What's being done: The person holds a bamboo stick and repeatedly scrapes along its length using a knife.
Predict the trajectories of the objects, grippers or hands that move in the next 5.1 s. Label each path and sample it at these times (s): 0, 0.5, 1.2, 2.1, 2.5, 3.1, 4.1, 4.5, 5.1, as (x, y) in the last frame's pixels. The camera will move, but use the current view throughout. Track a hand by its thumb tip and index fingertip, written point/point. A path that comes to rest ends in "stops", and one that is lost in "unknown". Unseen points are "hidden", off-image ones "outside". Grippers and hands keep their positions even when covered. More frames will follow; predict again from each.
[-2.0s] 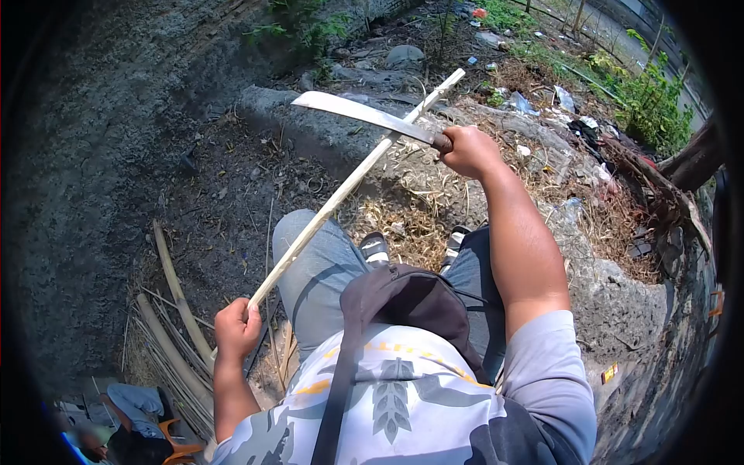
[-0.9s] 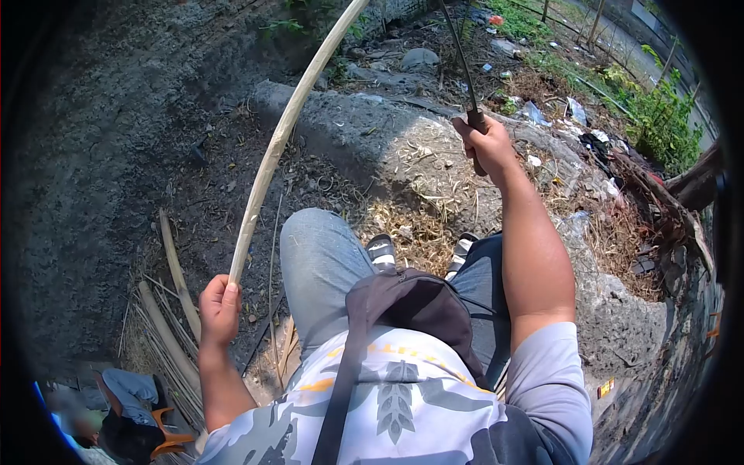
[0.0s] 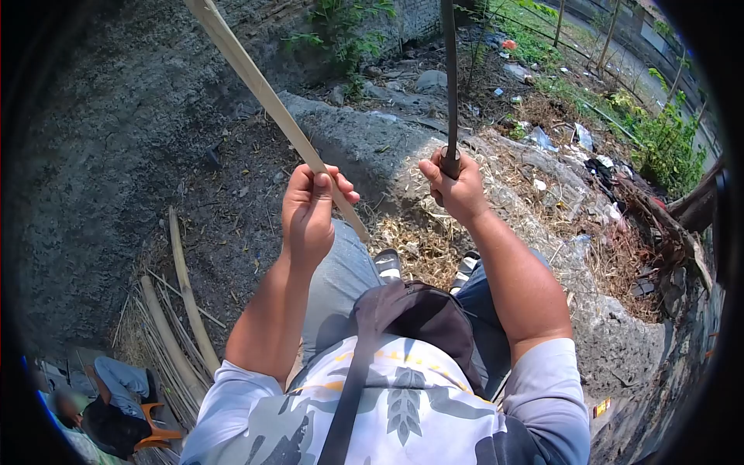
long pale bamboo strip: (270, 99) (321, 80) (261, 110) (251, 116) (297, 197) (360, 230) (337, 202) (330, 212) (313, 211)
machete with dark wooden handle: (451, 81) (390, 100) (370, 134) (368, 148) (388, 159) (394, 206) (396, 176) (422, 140) (369, 110)
left hand: (324, 174)/(336, 172) (354, 169)/(359, 167) (342, 166)/(351, 164) (337, 177)/(316, 160) (282, 221)/(255, 188) (306, 215)/(289, 196) (298, 214)/(290, 203) (281, 238)/(266, 236) (282, 285)/(283, 294)
right hand: (421, 164)/(432, 172) (389, 194)/(403, 193) (388, 187)/(409, 151) (388, 212)/(394, 208) (415, 213)/(420, 208) (413, 237)/(418, 233) (427, 203)/(439, 212) (443, 160)/(452, 145) (416, 158)/(425, 127)

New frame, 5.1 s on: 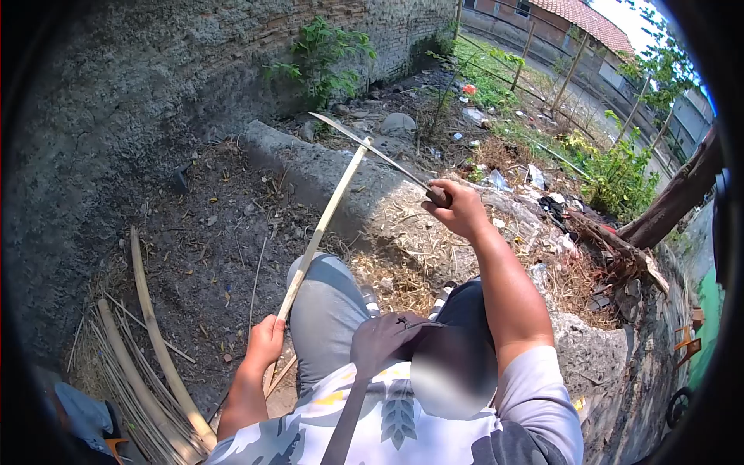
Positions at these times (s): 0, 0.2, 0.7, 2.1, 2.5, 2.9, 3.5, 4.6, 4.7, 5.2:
long pale bamboo strip: (312, 246) (314, 269) (323, 268) (324, 270) (331, 263) (332, 270) (331, 267) (338, 264) (334, 271) (334, 282)
machete with dark wooden handle: (384, 157) (349, 208) (372, 217) (363, 233) (372, 215) (396, 199) (404, 190) (396, 202) (389, 223) (431, 193)
left hand: (282, 319)/(280, 328) (294, 316)/(293, 327) (297, 309)/(294, 323) (296, 311)/(294, 325) (299, 310)/(296, 324) (305, 307)/(298, 320) (304, 309)/(294, 320) (306, 307)/(295, 318) (303, 307)/(292, 320) (300, 325)/(289, 336)
right hand: (423, 203)/(431, 176) (407, 226)/(415, 214) (425, 241)/(426, 235) (422, 242)/(423, 235) (429, 241)/(428, 235) (435, 229)/(440, 226) (445, 225)/(444, 222) (438, 236)/(439, 228) (437, 240)/(437, 234) (457, 226)/(458, 223)

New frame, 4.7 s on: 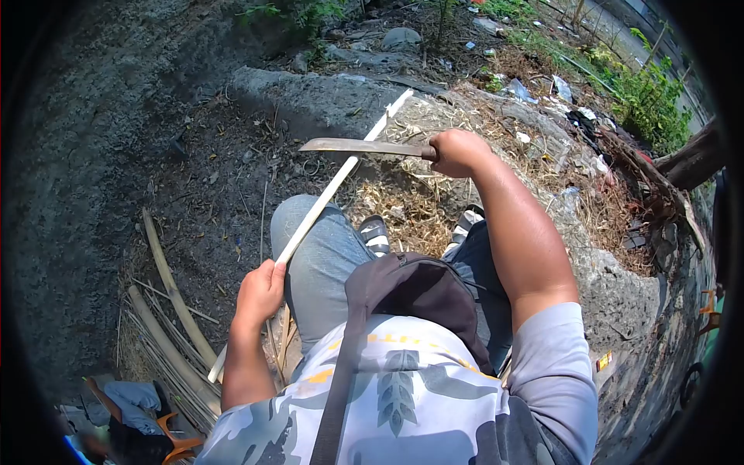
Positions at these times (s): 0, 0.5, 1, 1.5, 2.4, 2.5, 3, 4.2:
machete with dark wooden handle: (374, 148) (426, 106) (358, 153) (373, 123) (348, 169) (368, 115) (435, 54) (362, 118)
left hand: (281, 263)/(274, 278) (282, 283)/(274, 295) (285, 280)/(286, 294) (287, 275)/(287, 290) stops
right hand: (437, 163)/(437, 155) (464, 144)/(466, 140) (427, 160)/(428, 154) (437, 154)/(435, 149) (425, 160)/(422, 154) (441, 140)/(441, 135) (446, 120)/(459, 119) (435, 146)/(431, 140)

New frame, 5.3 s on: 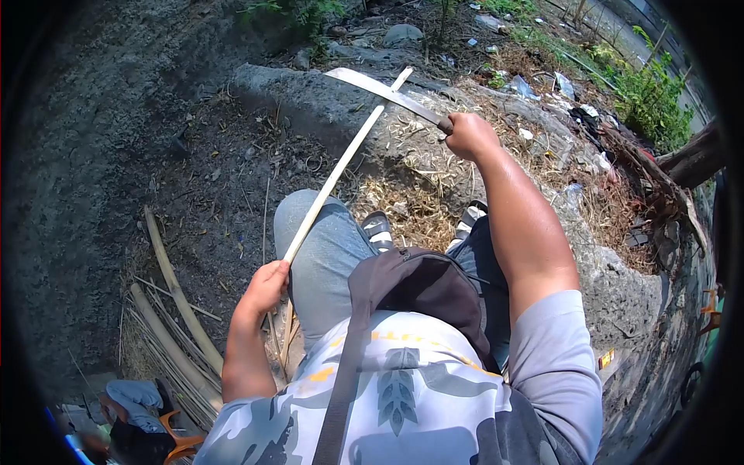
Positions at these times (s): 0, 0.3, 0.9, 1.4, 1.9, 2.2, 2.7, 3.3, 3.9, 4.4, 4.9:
machete with dark wooden handle: (395, 96) (385, 82) (338, 144) (401, 85) (405, 80) (422, 75) (351, 162) (403, 94) (408, 91) (390, 86) (405, 72)
right hand: (450, 132)/(448, 127) (431, 134)/(436, 128) (407, 159)/(417, 149) (449, 130)/(459, 123) (458, 129)/(460, 125) (453, 137)/(456, 133) (420, 156)/(420, 149) (456, 137)/(457, 128) (457, 136)/(471, 127) (453, 129)/(456, 124) (459, 123)/(469, 116)

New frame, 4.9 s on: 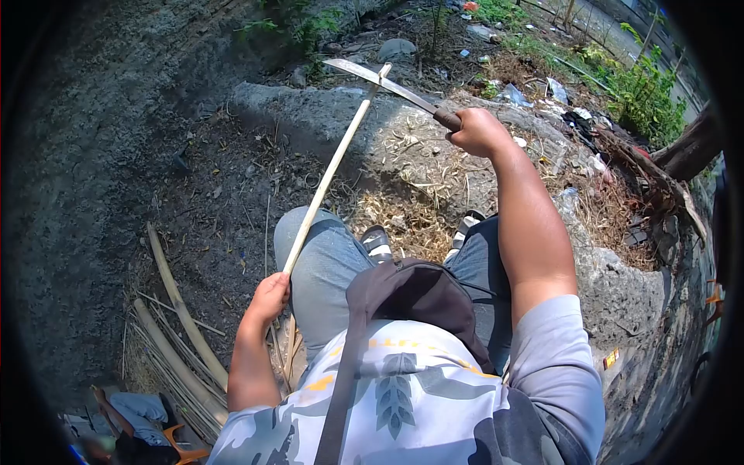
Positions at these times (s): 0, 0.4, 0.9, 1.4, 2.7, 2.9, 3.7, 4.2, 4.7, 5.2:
long pale bamboo strip: (308, 219) (308, 231) (305, 231) (300, 231) (304, 236) (306, 235) (308, 232) (317, 228) (314, 227) (323, 222)
machete with dark wooden handle: (395, 88) (405, 94) (360, 142) (461, 79) (345, 177) (395, 98) (379, 112) (423, 92) (352, 166) (361, 164)
left hand: (286, 272)/(286, 289) (292, 288)/(285, 298) (280, 288)/(283, 303) (278, 289)/(283, 310) (283, 291)/(277, 305) (285, 291)/(276, 301) (287, 287)/(277, 298) (291, 281)/(280, 293) (290, 279)/(281, 293) (293, 275)/(283, 289)
right hand: (449, 136)/(458, 128) (458, 142)/(467, 133) (433, 165)/(436, 153) (478, 134)/(486, 132) (422, 169)/(423, 164) (459, 135)/(458, 127) (450, 139)/(448, 135) (450, 147)/(457, 144) (431, 170)/(423, 163) (434, 166)/(429, 163)

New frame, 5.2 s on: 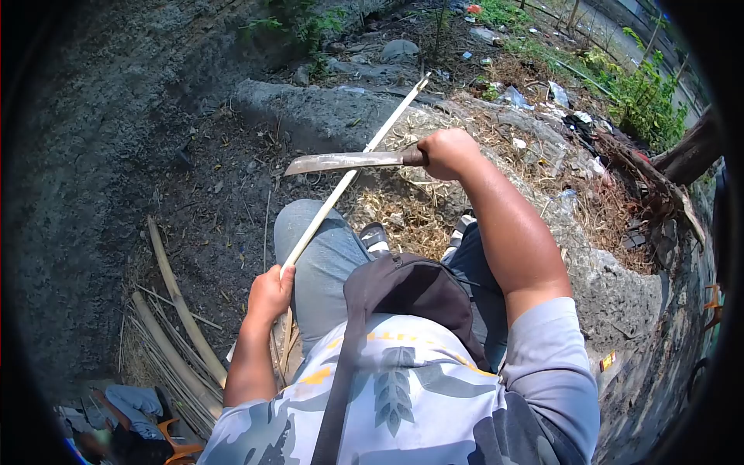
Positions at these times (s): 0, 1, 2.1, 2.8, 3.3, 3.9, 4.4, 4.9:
machete with dark wooden handle: (360, 159) (353, 152) (343, 156) (341, 156) (354, 149) (345, 140) (332, 185) (360, 124)
right hand: (432, 162)/(427, 159) (432, 161)/(426, 156) (420, 171)/(414, 163) (418, 170)/(415, 162) (426, 159)/(422, 155) (421, 157)/(418, 152) (406, 173)/(401, 168) (431, 156)/(425, 147)

